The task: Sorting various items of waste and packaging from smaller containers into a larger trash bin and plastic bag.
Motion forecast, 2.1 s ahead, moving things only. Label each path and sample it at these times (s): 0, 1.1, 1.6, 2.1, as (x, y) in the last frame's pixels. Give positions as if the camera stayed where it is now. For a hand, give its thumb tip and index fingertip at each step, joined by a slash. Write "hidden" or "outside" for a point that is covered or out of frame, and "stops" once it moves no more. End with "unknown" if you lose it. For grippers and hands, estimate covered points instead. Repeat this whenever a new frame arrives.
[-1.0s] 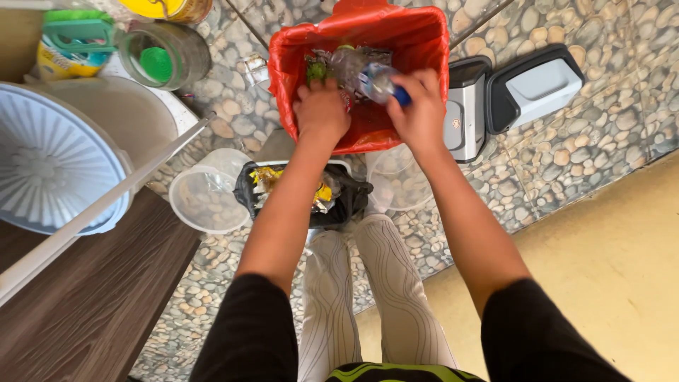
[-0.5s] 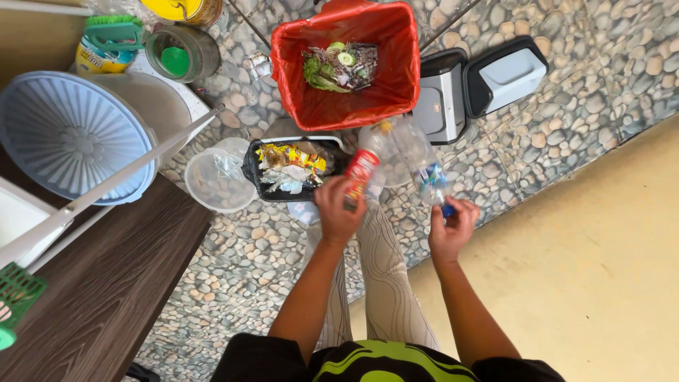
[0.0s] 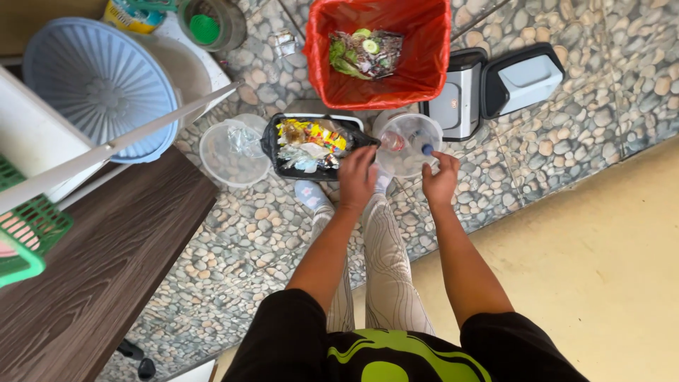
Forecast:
black trash bag filled with wrappers: (314, 146) (321, 143) (323, 145) (338, 144)
left hand: (376, 167)/(373, 146) (270, 154)/(269, 152) (280, 158)/(276, 152) (296, 156)/(294, 154)
right hand: (424, 166)/(432, 153) (374, 150)/(374, 148) (365, 149)/(373, 138) (380, 145)/(385, 141)

